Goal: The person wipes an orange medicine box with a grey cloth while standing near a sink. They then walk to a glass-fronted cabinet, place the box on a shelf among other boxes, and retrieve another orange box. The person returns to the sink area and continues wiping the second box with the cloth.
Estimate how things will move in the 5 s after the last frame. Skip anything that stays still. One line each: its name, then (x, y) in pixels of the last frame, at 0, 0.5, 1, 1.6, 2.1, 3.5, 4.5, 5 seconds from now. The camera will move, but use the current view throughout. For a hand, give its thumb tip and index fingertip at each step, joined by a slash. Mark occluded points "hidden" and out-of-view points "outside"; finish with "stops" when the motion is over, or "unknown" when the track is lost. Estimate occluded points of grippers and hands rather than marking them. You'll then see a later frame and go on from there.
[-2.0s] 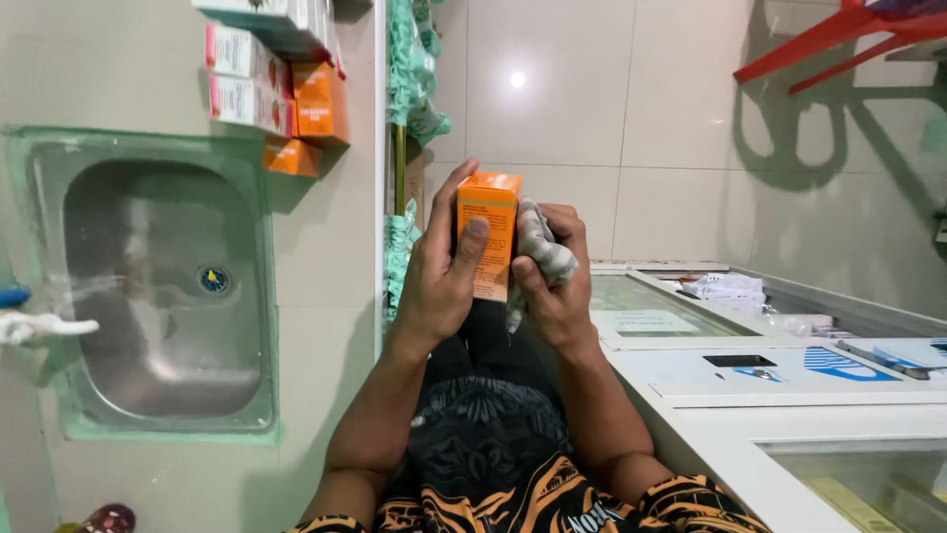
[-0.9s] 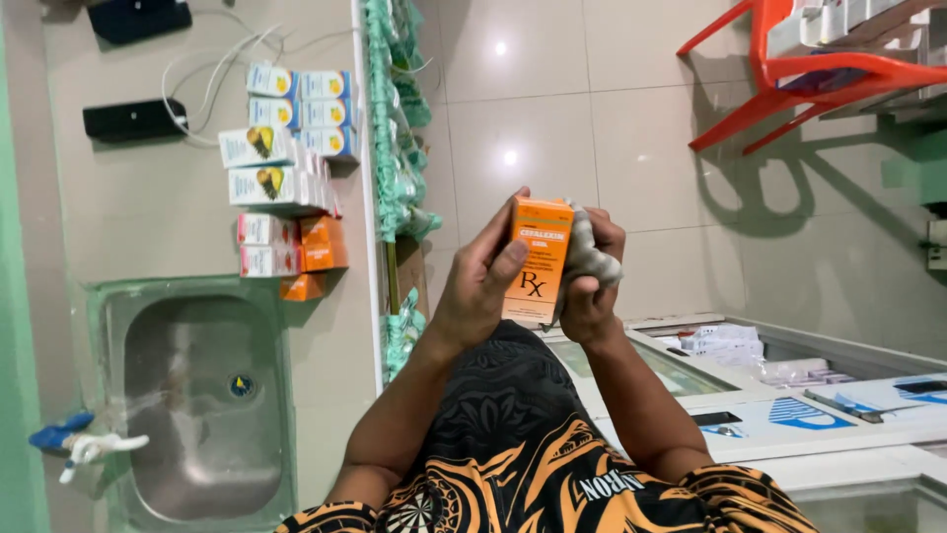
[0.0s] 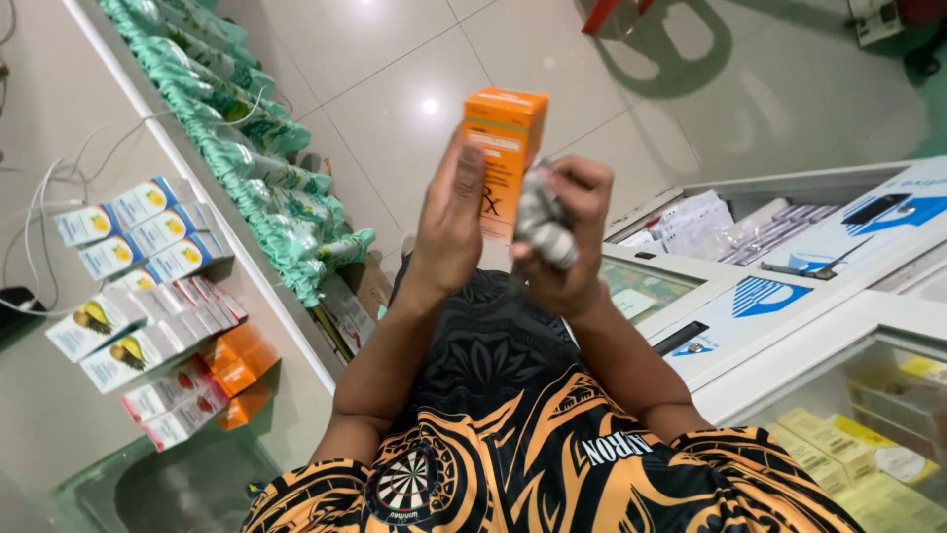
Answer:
orange medicine box: (502, 155) outside outside outside outside outside outside outside
grey striped cloth: (543, 219) (548, 131) outside outside outside outside outside outside
left hand: (475, 151)/(513, 118) (497, 23)/outside (666, 24)/outside outside outside outside outside outside
right hand: (519, 251)/(545, 176) (505, 167)/(559, 90) (731, 7)/outside outside outside outside outside outside

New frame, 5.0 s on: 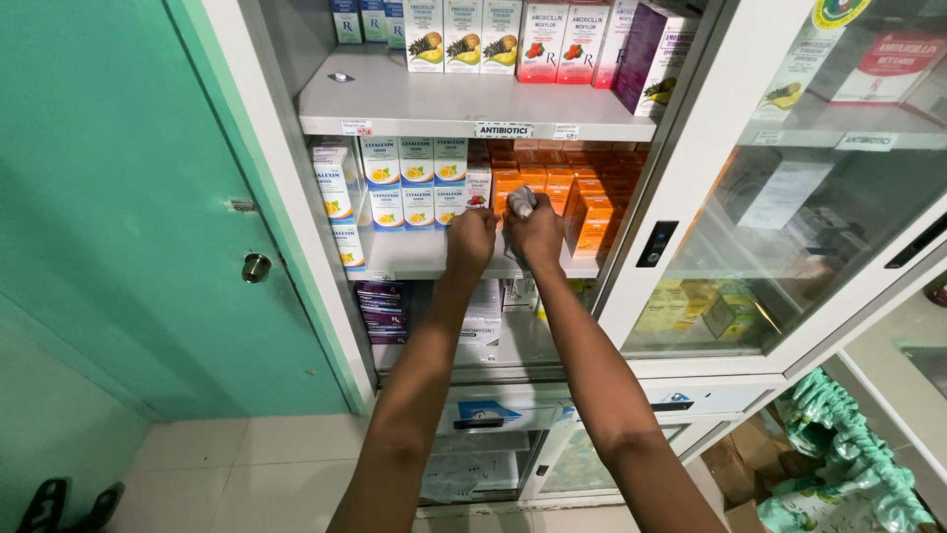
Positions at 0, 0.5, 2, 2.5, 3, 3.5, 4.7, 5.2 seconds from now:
grey striped cloth: (521, 203) (515, 208) (620, 386) (727, 430) (919, 502) outside outside outside
left hand: (497, 214)/(498, 218) (497, 211)/(496, 213) (538, 371)/(519, 317) (686, 413)/(671, 350) (887, 460)/(874, 417) outside outside outside
right hand: (507, 215)/(527, 201) (501, 221)/(514, 206) (594, 384)/(622, 359) (684, 419)/(716, 404) (876, 484)/(910, 477) outside outside outside

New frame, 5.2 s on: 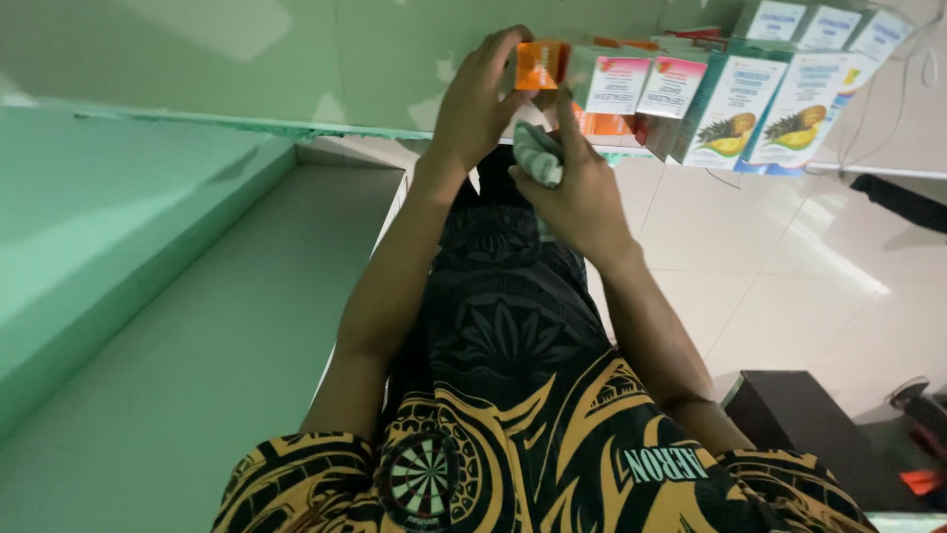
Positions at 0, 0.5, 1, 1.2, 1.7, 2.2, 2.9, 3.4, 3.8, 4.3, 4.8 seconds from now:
grey striped cloth: (537, 154) (494, 163) (433, 277) (457, 306) (403, 385) (392, 498) outside outside outside outside outside
orange medicine box: (539, 67) (471, 87) (401, 217) (407, 258) (420, 336) (426, 423) (326, 467) (245, 497) outside outside (210, 494)
left hand: (544, 85)/(531, 43) (469, 117)/(465, 60) (391, 196)/(454, 144) (403, 231)/(473, 188) (437, 341)/(496, 286) (419, 453)/(491, 369) (309, 510)/(401, 418) (232, 532)/(334, 458) outside/(298, 498) outside/(275, 517) (186, 524)/(273, 476)
right hand: (515, 174)/(567, 85) (458, 169)/(505, 124) (408, 322)/(478, 221) (433, 307)/(499, 280) (364, 409)/(437, 357) (366, 528)/(422, 460) outside/(319, 502) outside/(258, 527) outside/(277, 511) outside/(232, 514) outside/(267, 524)

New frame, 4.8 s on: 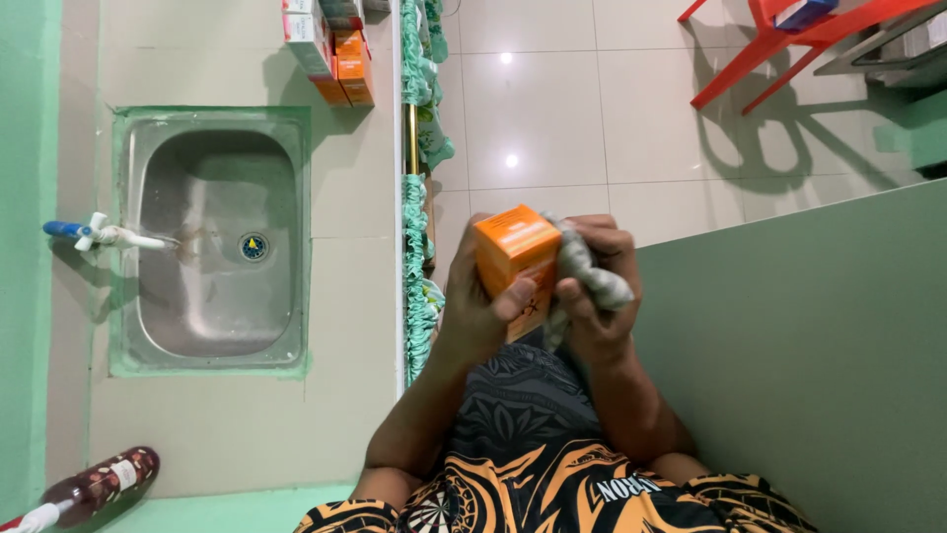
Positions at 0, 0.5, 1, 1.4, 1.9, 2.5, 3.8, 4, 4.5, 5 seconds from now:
grey striped cloth: (586, 274) (583, 275) (592, 264) (596, 260) (570, 263) (574, 257) (601, 239) (572, 260) (586, 252) (580, 248)
orange medicine box: (518, 266) (515, 249) (527, 255) (534, 253) (505, 233) (510, 229) (540, 245) (514, 225) (522, 239) (525, 237)
left hand: (537, 283)/(521, 225) (508, 248)/(516, 208) (513, 256)/(497, 183) (537, 262)/(513, 187) (519, 247)/(510, 195) (535, 245)/(519, 192) (546, 251)/(524, 185) (519, 235)/(506, 174) (508, 240)/(503, 179) (519, 242)/(500, 177)
right hand: (563, 284)/(572, 233) (565, 285)/(566, 235) (580, 273)/(576, 215) (595, 265)/(589, 216) (550, 273)/(559, 224) (555, 264)/(562, 217) (576, 240)/(595, 203) (534, 278)/(562, 228) (547, 258)/(575, 223) (537, 250)/(564, 228)

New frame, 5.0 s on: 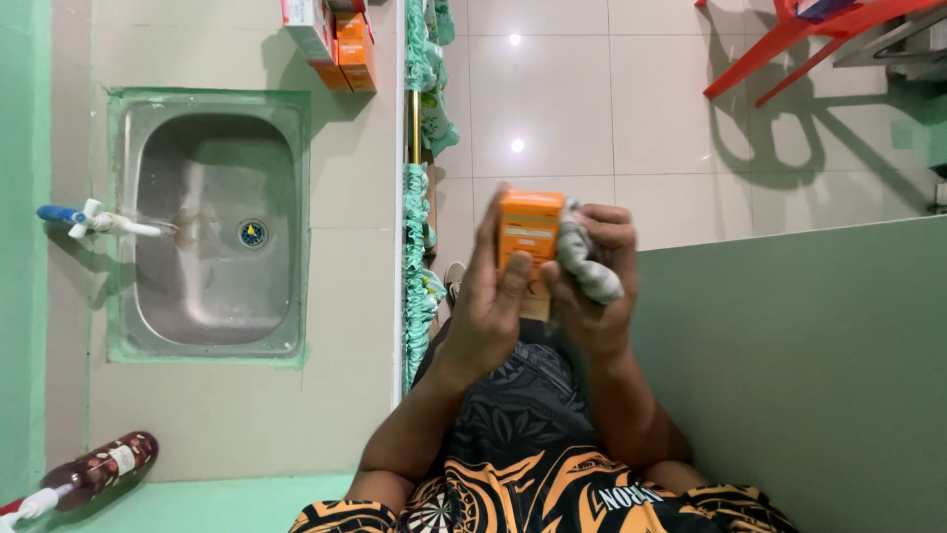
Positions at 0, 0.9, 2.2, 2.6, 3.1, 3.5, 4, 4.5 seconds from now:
grey striped cloth: (584, 259) (598, 233) (560, 261) (592, 259) (607, 262) (545, 296) (523, 302) (528, 291)
orange medicine box: (528, 249) (539, 249) (500, 248) (513, 268) (539, 275) (485, 238) (467, 225) (472, 239)
left hand: (522, 256)/(504, 184) (562, 277)/(518, 192) (501, 239)/(504, 167) (537, 311)/(522, 191) (540, 290)/(542, 236) (475, 239)/(482, 188) (437, 225)/(458, 158) (441, 227)/(462, 163)
right hand: (541, 260)/(569, 237) (564, 231)/(585, 209) (525, 264)/(544, 224) (548, 261)/(561, 217) (615, 300)/(598, 229) (522, 331)/(528, 292) (502, 351)/(514, 252) (510, 326)/(519, 270)

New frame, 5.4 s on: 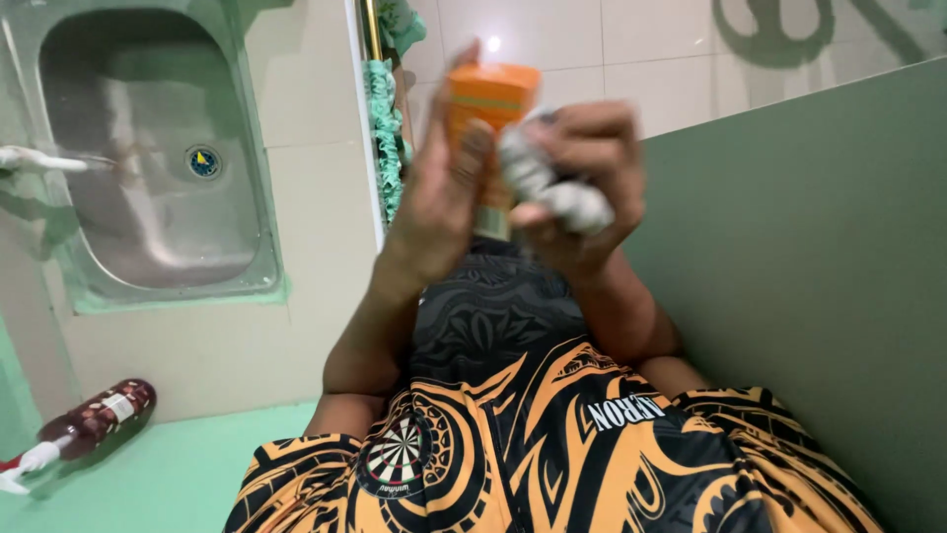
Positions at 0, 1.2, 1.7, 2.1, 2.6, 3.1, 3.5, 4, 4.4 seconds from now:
grey striped cloth: (547, 178) (600, 155) (548, 152) (542, 144) (504, 150) (562, 108) (492, 134) (529, 113) (503, 170)
orange medicine box: (490, 141) (521, 176) (478, 149) (465, 152) (420, 136) (499, 141) (420, 113) (462, 140) (429, 121)
left hand: (476, 125)/(482, 49) (524, 182)/(515, 76) (474, 140)/(494, 95) (455, 142)/(450, 82) (402, 123)/(378, 66) (496, 144)/(478, 68) (407, 125)/(362, 41) (453, 151)/(429, 61) (406, 119)/(394, 45)
right hand: (526, 222)/(537, 143) (569, 199)/(602, 109) (521, 132)/(543, 93) (533, 186)/(572, 98) (476, 229)/(516, 128) (545, 152)/(573, 61) (488, 197)/(510, 100) (505, 190)/(544, 116) (492, 214)/(518, 177)

